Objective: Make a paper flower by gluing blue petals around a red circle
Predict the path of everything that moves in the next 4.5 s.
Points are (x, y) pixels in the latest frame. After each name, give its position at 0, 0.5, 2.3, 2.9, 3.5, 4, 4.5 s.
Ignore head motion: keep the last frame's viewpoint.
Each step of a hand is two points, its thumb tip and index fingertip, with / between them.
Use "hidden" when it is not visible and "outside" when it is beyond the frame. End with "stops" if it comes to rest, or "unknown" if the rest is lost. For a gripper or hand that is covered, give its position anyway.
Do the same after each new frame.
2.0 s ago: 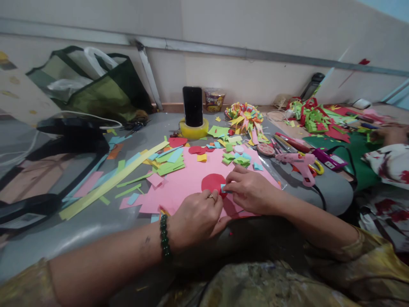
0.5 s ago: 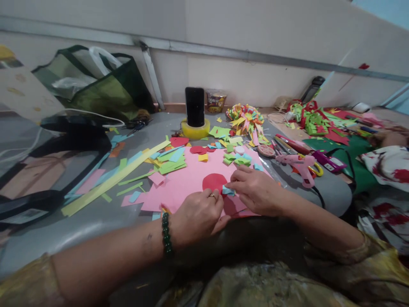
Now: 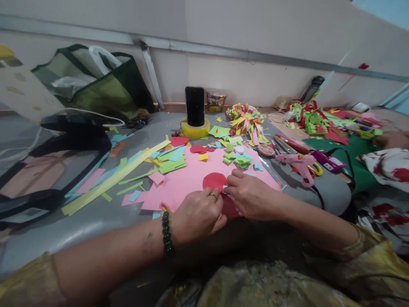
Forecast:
pink glue gun: (300, 165) (300, 165) (299, 163) (270, 175) (259, 174) (250, 173) (251, 170)
right hand: (231, 197)/(229, 199) (234, 193)/(229, 195) (295, 169)/(304, 173) (265, 188)/(259, 188) unknown

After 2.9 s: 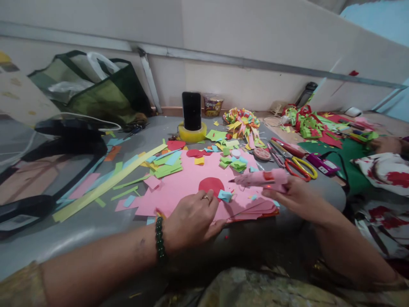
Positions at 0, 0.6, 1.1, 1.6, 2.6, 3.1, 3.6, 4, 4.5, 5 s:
pink glue gun: (265, 179) (254, 178) (246, 177) (247, 174) (243, 176) (254, 179) (281, 174) (298, 172) stops
folded blue paper petal: (253, 170) (253, 170) (253, 170) (253, 170) (253, 170) (253, 170) (253, 170) (253, 170) (253, 169) (267, 169)

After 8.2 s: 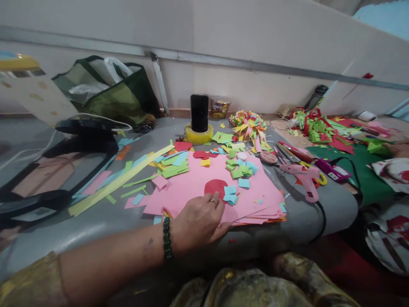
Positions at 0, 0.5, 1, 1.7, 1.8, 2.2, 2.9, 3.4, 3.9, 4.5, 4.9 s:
stack of pink paper sheets: (211, 185) (211, 185) (211, 185) (211, 185) (211, 185) (211, 185) (211, 185) (211, 185) (213, 185) (214, 186) (218, 194)
left hand: (229, 223)/(220, 209) (228, 222)/(219, 208) (229, 224)/(220, 210) (229, 224)/(222, 205) (230, 224)/(222, 205) (230, 224)/(222, 204) (230, 223)/(220, 206) (229, 224)/(220, 208) (220, 208)/(216, 209) (210, 207)/(213, 208) (214, 192)/(215, 180)

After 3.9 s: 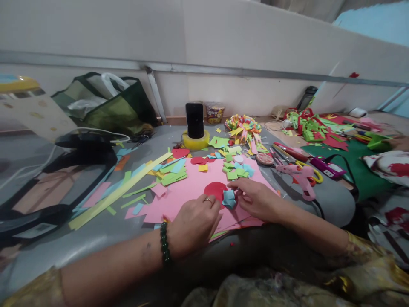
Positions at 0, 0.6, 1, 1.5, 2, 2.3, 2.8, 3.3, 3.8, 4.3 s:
red paper circle: (215, 193) (216, 194) (215, 196) (216, 198) (203, 175) (204, 176) (156, 143) (190, 188) (196, 187) (204, 200)
folded blue paper petal: (229, 202) (229, 202) (229, 202) (229, 202) (219, 177) (219, 177) (161, 133) (206, 196) (211, 193) (216, 211)
folded blue paper petal: (229, 195) (229, 195) (229, 195) (229, 195) (217, 168) (217, 168) (163, 124) (207, 185) (211, 183) (217, 202)
stack of pink paper sheets: (211, 189) (212, 191) (215, 198) stops
left hand: (219, 212)/(215, 213) (209, 212)/(212, 213) (212, 196)/(213, 185) (219, 194)/(215, 195) (212, 172)/(201, 177) (213, 175)/(204, 176) (166, 138)/(160, 144) (199, 180)/(191, 180) (204, 180)/(199, 181) (210, 192)/(207, 192)
right hand: (237, 196)/(225, 189) (233, 188)/(226, 186) (233, 180)/(228, 180) (233, 180)/(228, 181) (244, 186)/(231, 180) (239, 186)/(230, 173) (237, 159)/(236, 164) (240, 151)/(238, 141) (227, 183)/(220, 187) (254, 156)/(253, 156)

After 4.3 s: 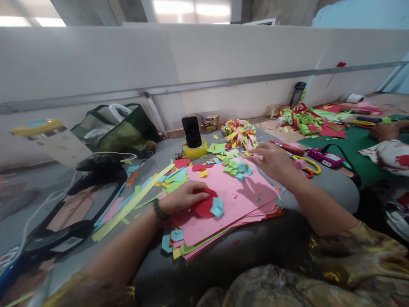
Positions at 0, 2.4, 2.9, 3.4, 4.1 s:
pink glue gun: (299, 165) (243, 184) (244, 182) (278, 156) (277, 164)
red paper circle: (206, 203) (217, 201) stops
folded blue paper petal: (218, 203) (227, 206) stops
left hand: (210, 194)/(209, 195) (210, 211)/(214, 216) (211, 212)/(215, 216) unknown
right hand: (248, 156)/(248, 156) (242, 195)/(252, 195) (244, 192)/(263, 193) (269, 164)/(272, 168) (272, 170)/(288, 177)

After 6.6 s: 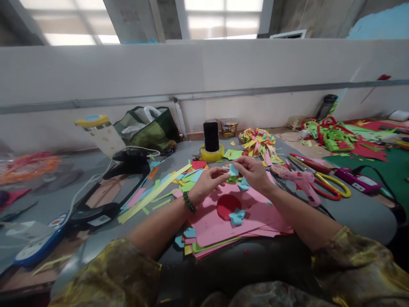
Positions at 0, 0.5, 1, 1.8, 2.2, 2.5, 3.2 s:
folded blue paper petal: (233, 171) (233, 173) (232, 171) (217, 170) (227, 178) (218, 168) (228, 179)
left hand: (231, 176)/(228, 173) (224, 174)/(220, 172) (229, 177)/(226, 179) (220, 163)/(221, 169) (229, 179)/(224, 179) (220, 168)/(214, 170) (231, 178)/(224, 180)
right hand: (231, 164)/(232, 166) (230, 169)/(230, 170) (232, 167)/(232, 165) (237, 170)/(240, 169) (229, 181)/(226, 181) (270, 137)/(266, 144) (231, 184)/(228, 178)

